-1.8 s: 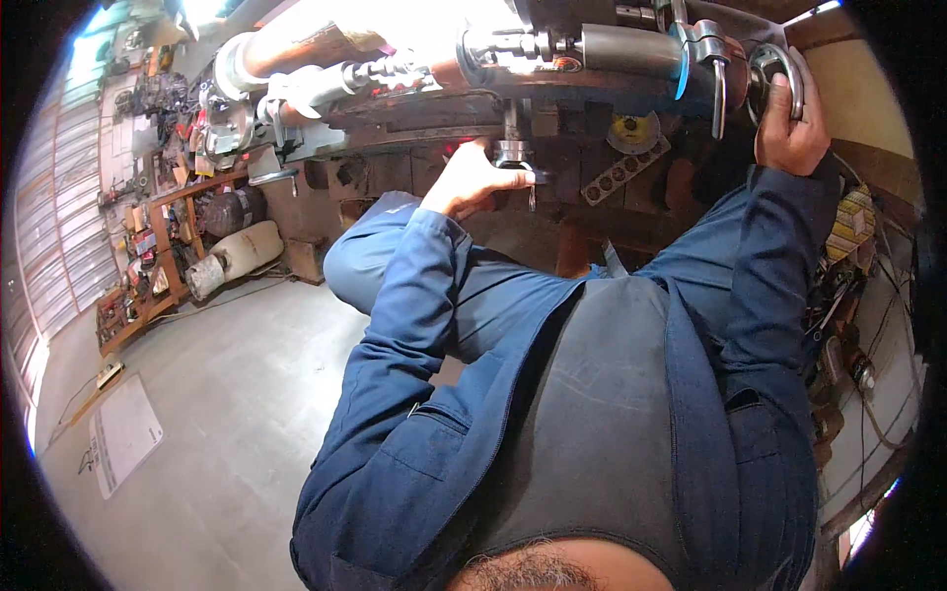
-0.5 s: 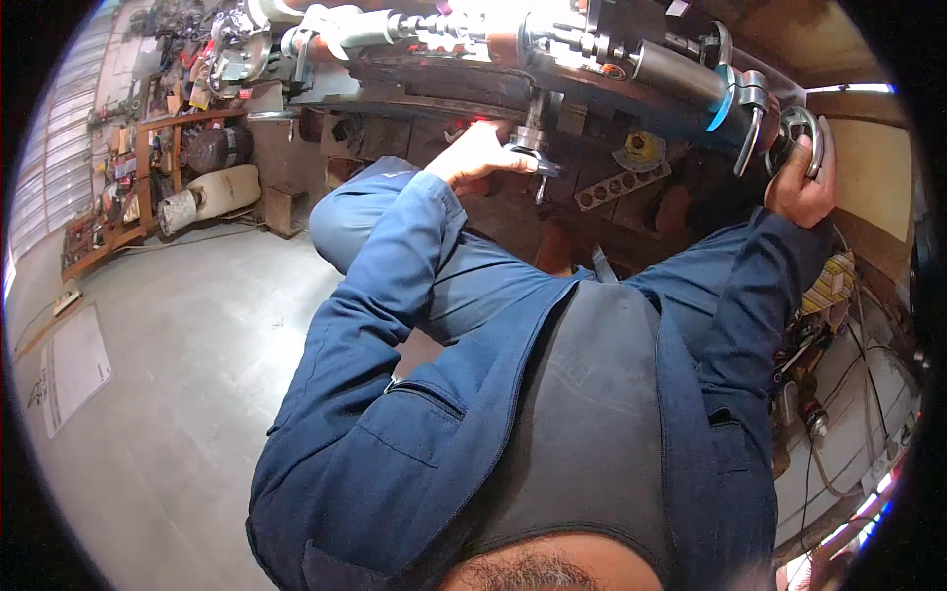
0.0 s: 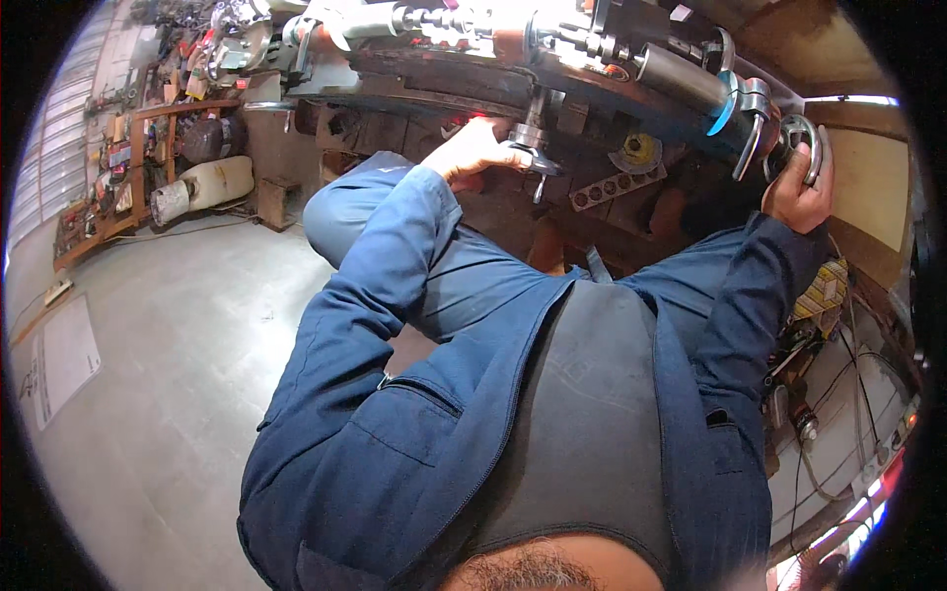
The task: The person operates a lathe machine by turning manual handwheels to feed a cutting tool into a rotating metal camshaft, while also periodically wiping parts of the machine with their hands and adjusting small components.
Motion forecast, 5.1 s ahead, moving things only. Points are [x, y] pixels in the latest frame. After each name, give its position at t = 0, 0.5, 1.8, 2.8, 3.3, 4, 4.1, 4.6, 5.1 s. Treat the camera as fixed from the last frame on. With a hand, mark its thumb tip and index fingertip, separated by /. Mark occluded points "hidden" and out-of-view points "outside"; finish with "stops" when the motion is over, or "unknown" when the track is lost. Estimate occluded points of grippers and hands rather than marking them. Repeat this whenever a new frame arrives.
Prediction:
left hand: [528, 163]/[530, 144] [526, 165]/[531, 137] [329, 200]/[307, 198] [331, 190]/[309, 187] [330, 191]/[308, 190] unknown
right hand: [805, 142]/[816, 124] [806, 145]/[818, 127] [798, 189]/[821, 174] [815, 161]/[812, 134] [827, 147]/[830, 136] [816, 161]/[814, 137] [816, 155]/[811, 131] [812, 143]/[805, 123] [813, 152]/[807, 129]

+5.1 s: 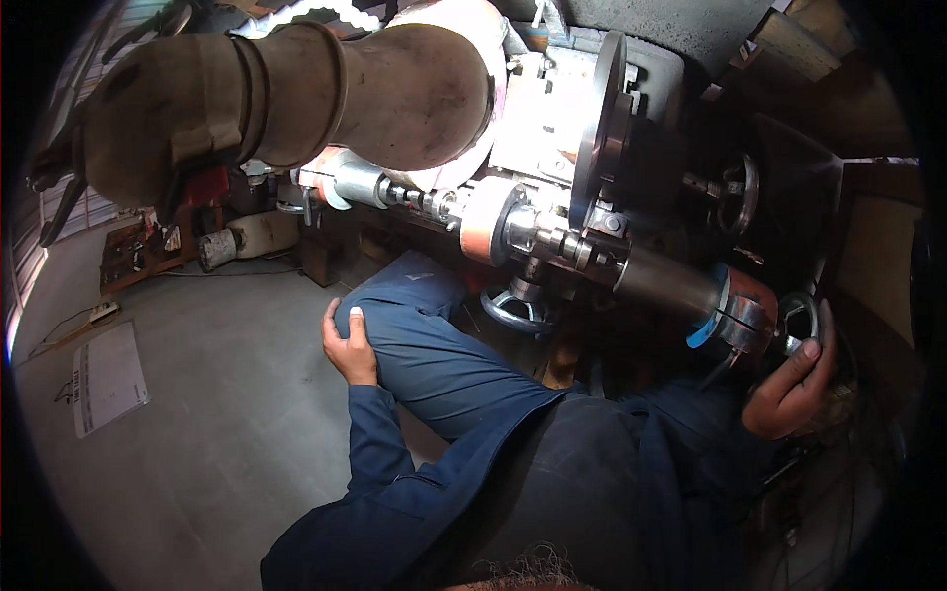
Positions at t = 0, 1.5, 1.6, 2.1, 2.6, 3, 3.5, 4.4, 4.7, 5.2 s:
right hand: [816, 337]/[822, 299] [814, 362]/[822, 318] [818, 351]/[824, 310] [823, 315]/[820, 283] [816, 335]/[819, 299] [774, 391]/[813, 366] [824, 344]/[833, 311] [796, 390]/[820, 347] [775, 394]/[819, 367] [757, 344]/[798, 355]

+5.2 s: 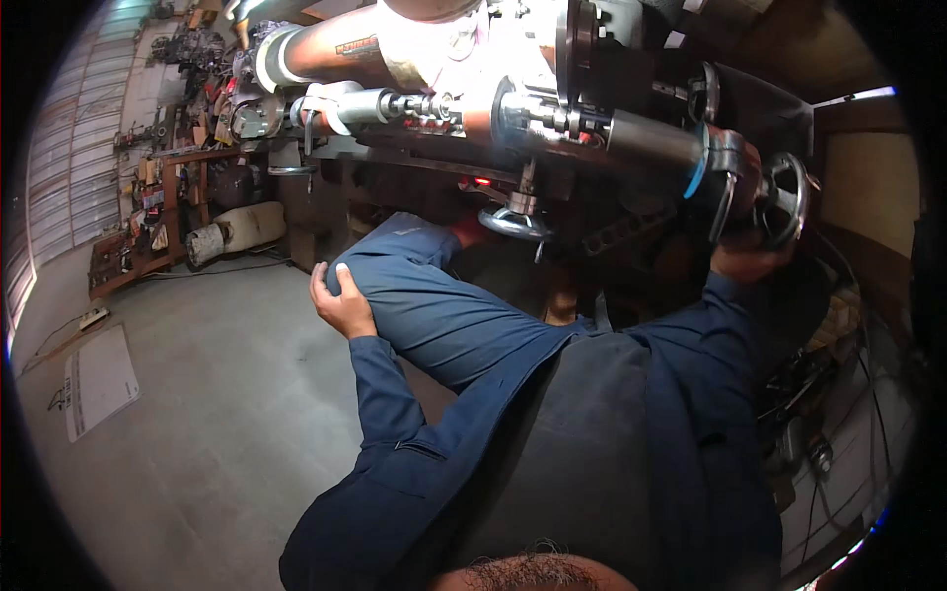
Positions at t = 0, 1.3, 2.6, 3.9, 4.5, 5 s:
chrome feed handwheel with crank handle: [516, 225] [515, 210] [517, 239] [522, 249] stops
left hand: [340, 265]/[325, 262] [465, 203]/[487, 208] [556, 240]/[488, 216] [480, 227]/[515, 225] stops
right hand: [752, 224]/[794, 234] [805, 177]/[829, 151] [799, 213]/[807, 188] [798, 226]/[807, 199] [798, 231]/[810, 205] [806, 215]/[808, 188]

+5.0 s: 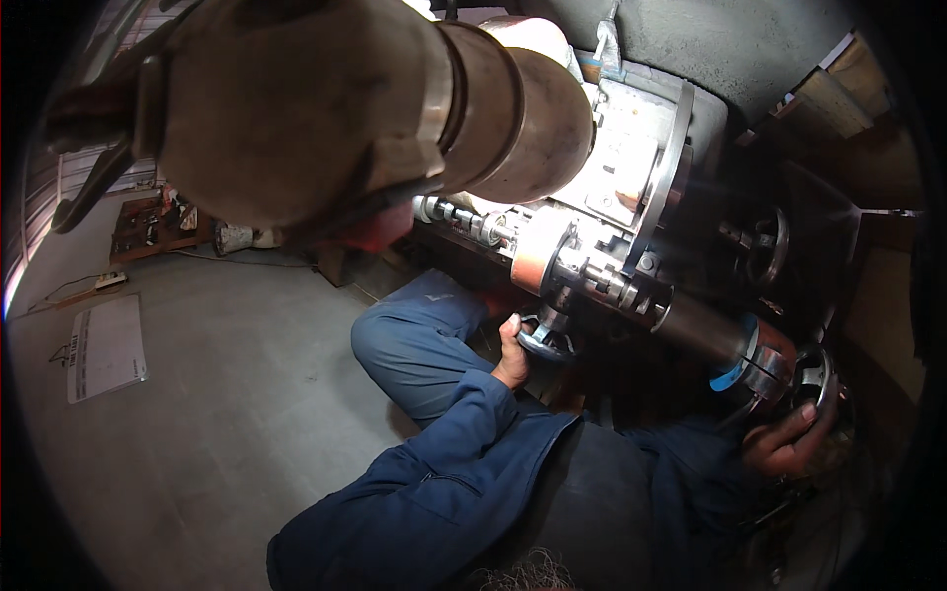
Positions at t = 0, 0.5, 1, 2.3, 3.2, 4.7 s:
left hand: [506, 312]/[544, 323] [507, 313]/[549, 321] [505, 311]/[540, 328] [503, 310]/[534, 321] [501, 309]/[537, 315] [499, 312]/[534, 303]
right hand: [818, 412]/[833, 379] [807, 422]/[830, 391] [815, 414]/[831, 380] [829, 370]/[834, 340] [828, 371]/[831, 339] [817, 410]/[836, 377]

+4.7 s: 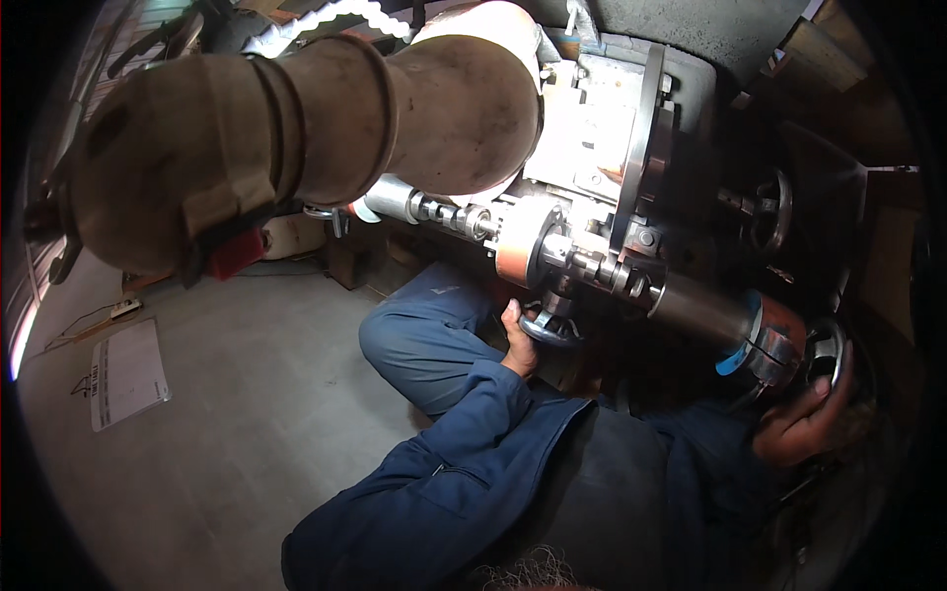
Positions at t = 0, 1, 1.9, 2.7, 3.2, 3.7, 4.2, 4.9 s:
chrome spoked handwheel: [826, 359] [833, 322] [822, 348] [824, 344] stops
left hand: [505, 300]/[541, 288] [506, 289]/[553, 290] [579, 327]/[552, 286] [574, 323]/[551, 318] [577, 322]/[546, 314] [572, 319]/[549, 308] [568, 323]/[559, 289] [561, 325]/[561, 272]
right hand: [833, 385]/[852, 348] [831, 296]/[837, 275] [830, 342]/[857, 318] [832, 343]/[859, 323] [834, 337]/[861, 315] [835, 338]/[860, 311] [837, 329]/[859, 301] [839, 327]/[859, 300]

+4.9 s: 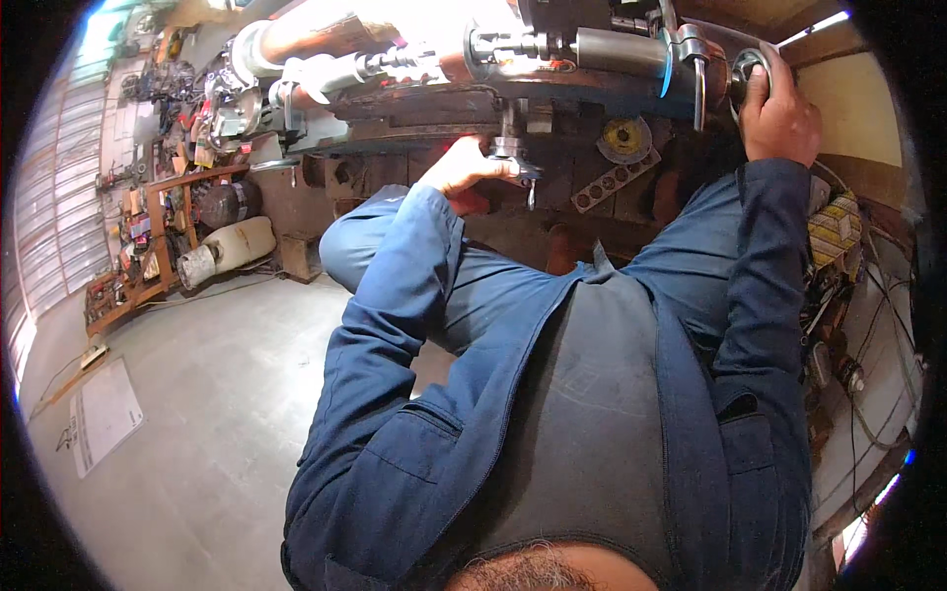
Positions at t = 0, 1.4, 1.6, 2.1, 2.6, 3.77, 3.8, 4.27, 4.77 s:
left hand: [513, 172]/[500, 144] [500, 170]/[509, 152] [503, 168]/[510, 153] [381, 212]/[341, 196] [350, 268]/[317, 273] [347, 256]/[315, 258] stops
right hand: [754, 63]/[758, 39] [756, 63]/[759, 40] [757, 65]/[761, 42] [751, 55]/[757, 38] [772, 113]/[793, 92] [776, 83]/[765, 60] [775, 83]/[764, 61] [775, 84]/[763, 63] [766, 78]/[756, 63]

